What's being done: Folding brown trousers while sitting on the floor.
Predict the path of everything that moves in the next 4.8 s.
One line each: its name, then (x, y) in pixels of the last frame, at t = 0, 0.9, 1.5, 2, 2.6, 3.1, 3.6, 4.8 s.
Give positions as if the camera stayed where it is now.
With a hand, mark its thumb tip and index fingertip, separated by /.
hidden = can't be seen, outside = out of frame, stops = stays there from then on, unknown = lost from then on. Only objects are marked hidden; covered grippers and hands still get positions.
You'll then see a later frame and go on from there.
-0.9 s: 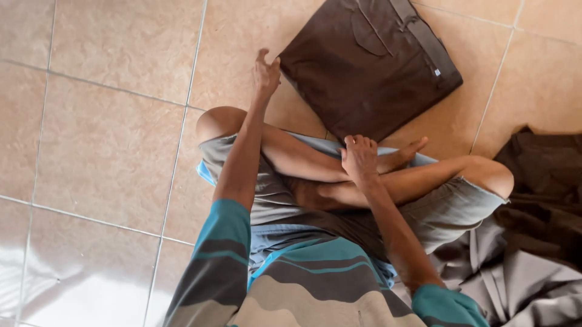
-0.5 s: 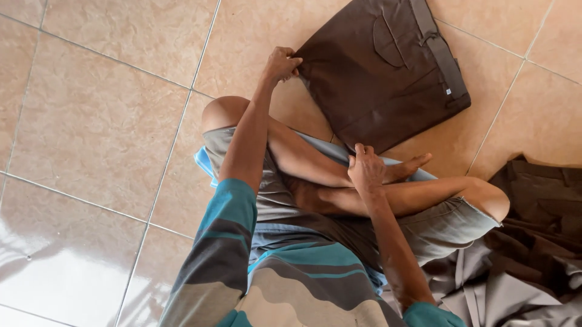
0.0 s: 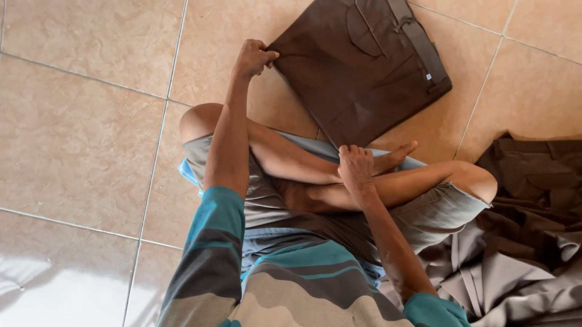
folded brown trousers: (359, 69) (344, 61) (324, 53) (333, 57) stops
left hand: (276, 55)/(267, 60) (297, 103)/(288, 100) (286, 111)/(272, 84) (285, 110)/(271, 82) (298, 57)/(280, 41) (296, 6)/outside (289, 57)/(270, 24) (274, 82)/(258, 55)
right hand: (347, 156)/(344, 157) (352, 136)/(356, 139) (385, 104)/(390, 109) (386, 115)/(392, 114) (350, 101)/(374, 83) (349, 92)/(374, 74) (351, 102)/(376, 84) (378, 94)/(406, 82)

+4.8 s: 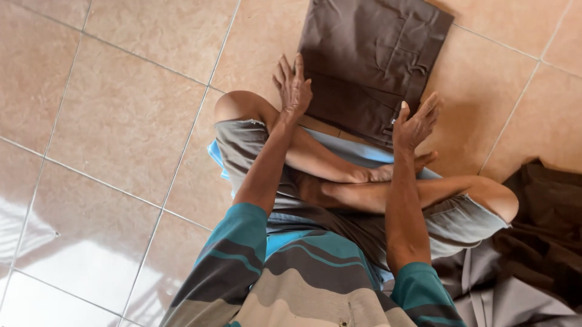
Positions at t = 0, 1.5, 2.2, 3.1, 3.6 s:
folded brown trousers: (368, 64) (368, 66) (367, 67) (205, 52) (85, 123)
left hand: (309, 82)/(298, 55) (311, 66)/(293, 53) (309, 61)/(300, 59) (123, 88)/(115, 90) (24, 189)/(29, 204)
right hand: (407, 103)/(437, 93) (411, 94)/(429, 93) (408, 87)/(420, 85) (251, 20)/(249, 19) (103, 68)/(89, 49)

